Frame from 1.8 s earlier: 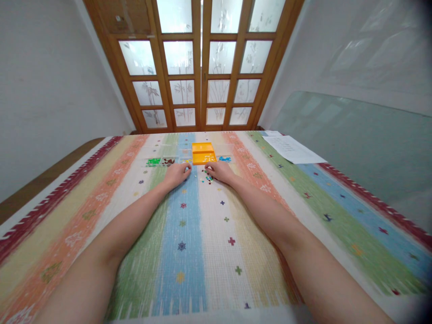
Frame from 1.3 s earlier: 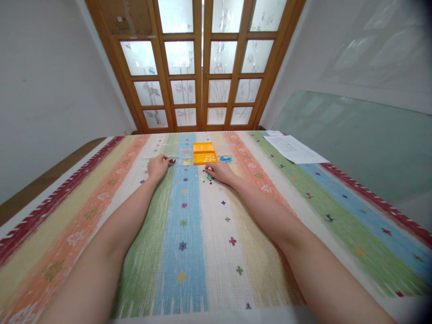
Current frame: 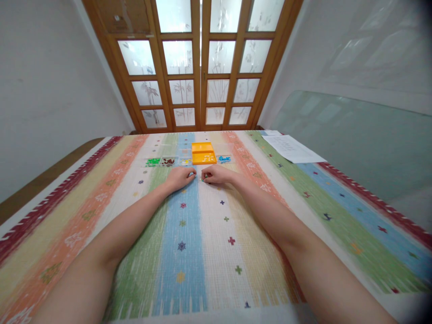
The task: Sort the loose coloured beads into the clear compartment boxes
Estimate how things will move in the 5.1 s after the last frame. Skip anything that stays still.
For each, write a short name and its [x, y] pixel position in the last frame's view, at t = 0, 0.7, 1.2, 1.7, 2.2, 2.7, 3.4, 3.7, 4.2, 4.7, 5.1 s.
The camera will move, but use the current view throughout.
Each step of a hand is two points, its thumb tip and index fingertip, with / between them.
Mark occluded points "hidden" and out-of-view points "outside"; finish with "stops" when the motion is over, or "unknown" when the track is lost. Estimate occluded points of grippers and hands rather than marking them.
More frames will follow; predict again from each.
blue bead: [203, 179] [229, 154] [231, 155] [229, 155] hidden hidden hidden hidden hidden hidden hidden
green bead: hidden [202, 182] [201, 182] [199, 179] [169, 159] [148, 160] [150, 160] hidden hidden hidden hidden
left hand: [195, 175]/[195, 175] [200, 183]/[203, 182] [198, 183]/[201, 182] [197, 180]/[199, 180] [166, 159]/[167, 158] [146, 162]/[147, 161] [149, 160]/[149, 160] [157, 159]/[157, 159] [172, 163]/[172, 163] [181, 169]/[182, 168] [185, 171]/[186, 172]
right hand: [206, 181]/[204, 182] [230, 154]/[229, 155] [234, 156]/[233, 156] [231, 156]/[230, 157] [219, 159]/[218, 159] [218, 160]/[217, 161] [211, 165]/[210, 165] [200, 174]/[198, 174] [198, 180]/[194, 181] [199, 177]/[194, 177] [207, 162]/[202, 158]

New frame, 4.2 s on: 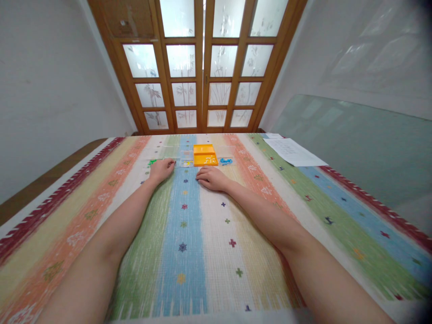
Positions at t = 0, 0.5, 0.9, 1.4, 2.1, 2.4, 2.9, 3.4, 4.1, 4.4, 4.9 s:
left hand: [173, 165]/[174, 164] [183, 170]/[183, 169] [186, 173]/[187, 173] [193, 176]/[196, 174] [202, 182]/[206, 176] [202, 181]/[206, 176] [201, 179]/[206, 175] [202, 181]/[207, 176] [200, 178]/[205, 174] [184, 162]/[188, 158] [175, 159]/[178, 158]
right hand: [199, 181]/[195, 183] [200, 178]/[196, 179] [209, 164]/[203, 160] [210, 162]/[207, 160] [210, 162]/[207, 163] stops

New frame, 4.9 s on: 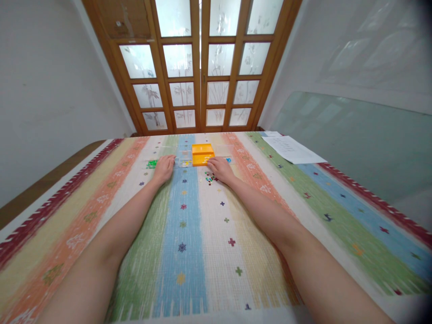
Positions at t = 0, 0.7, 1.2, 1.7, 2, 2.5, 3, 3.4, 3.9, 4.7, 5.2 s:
white bead: hidden hidden hidden hidden hidden hidden hidden [201, 176] [212, 159] [212, 159] hidden
left hand: [173, 159]/[177, 159] [187, 168]/[189, 166] [200, 183]/[201, 183] [196, 180]/[196, 180] [193, 177]/[194, 179] [193, 178]/[194, 178] [193, 178]/[194, 178] [192, 176]/[192, 177] [192, 177]/[194, 178] [192, 177]/[194, 178] [200, 180]/[205, 174]
right hand: [208, 164]/[206, 164] [208, 164]/[206, 164] [208, 164]/[207, 165] [204, 175]/[202, 176] [204, 180]/[200, 181] [203, 180]/[201, 181] [208, 171]/[207, 172] [202, 177]/[200, 178] [213, 161]/[212, 161] [214, 160]/[212, 160] [211, 173]/[209, 173]

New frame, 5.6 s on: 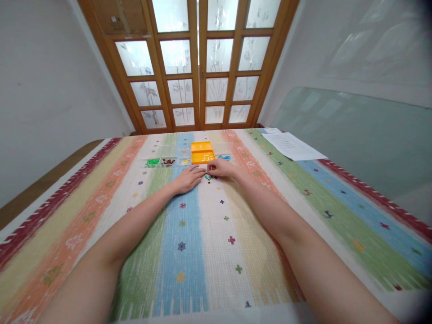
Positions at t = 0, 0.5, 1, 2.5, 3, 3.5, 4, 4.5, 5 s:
green bead: [205, 173] [197, 172] [193, 172] [160, 158] [158, 159] [156, 160] hidden hidden hidden
left hand: [202, 180]/[208, 174] [196, 173]/[200, 173] [191, 175]/[194, 175] [159, 158]/[160, 159] unknown

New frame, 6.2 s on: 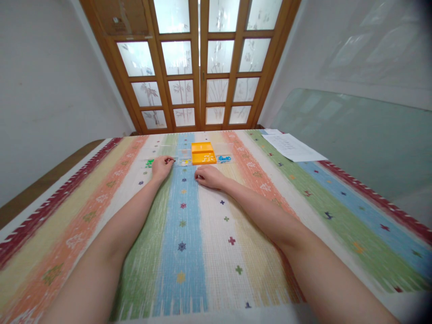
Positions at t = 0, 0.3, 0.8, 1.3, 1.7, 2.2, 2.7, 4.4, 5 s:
green bead: hidden hidden hidden hidden [206, 177] [202, 179] [200, 177] hidden [145, 161]
left hand: [172, 161]/[172, 160] [172, 161]/[173, 161] [177, 164]/[178, 164] [190, 169]/[191, 170] [203, 179]/[207, 177] [200, 181]/[204, 180] [199, 178]/[201, 178] unknown
right hand: [197, 179]/[196, 180] [197, 179]/[196, 180] [212, 160]/[210, 161] [216, 158]/[214, 159] [215, 159]/[213, 159] [212, 161]/[209, 161] [213, 173]/[211, 174] [213, 165]/[212, 164] [213, 161]/[210, 160]

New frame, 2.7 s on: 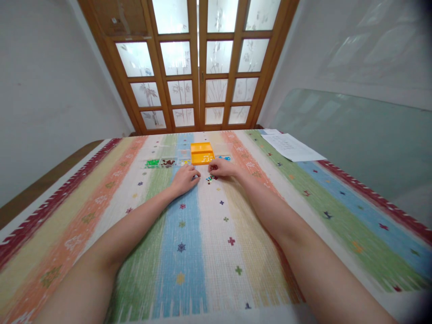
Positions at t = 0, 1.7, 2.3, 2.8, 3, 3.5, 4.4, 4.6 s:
green bead: [199, 177] hidden [144, 162] hidden hidden hidden hidden hidden
right hand: [213, 174]/[210, 174] [212, 165]/[211, 165] [213, 162]/[209, 161] [211, 161]/[207, 155] [211, 161]/[208, 156] [210, 170]/[208, 171] [211, 178]/[210, 178] [210, 176]/[209, 177]

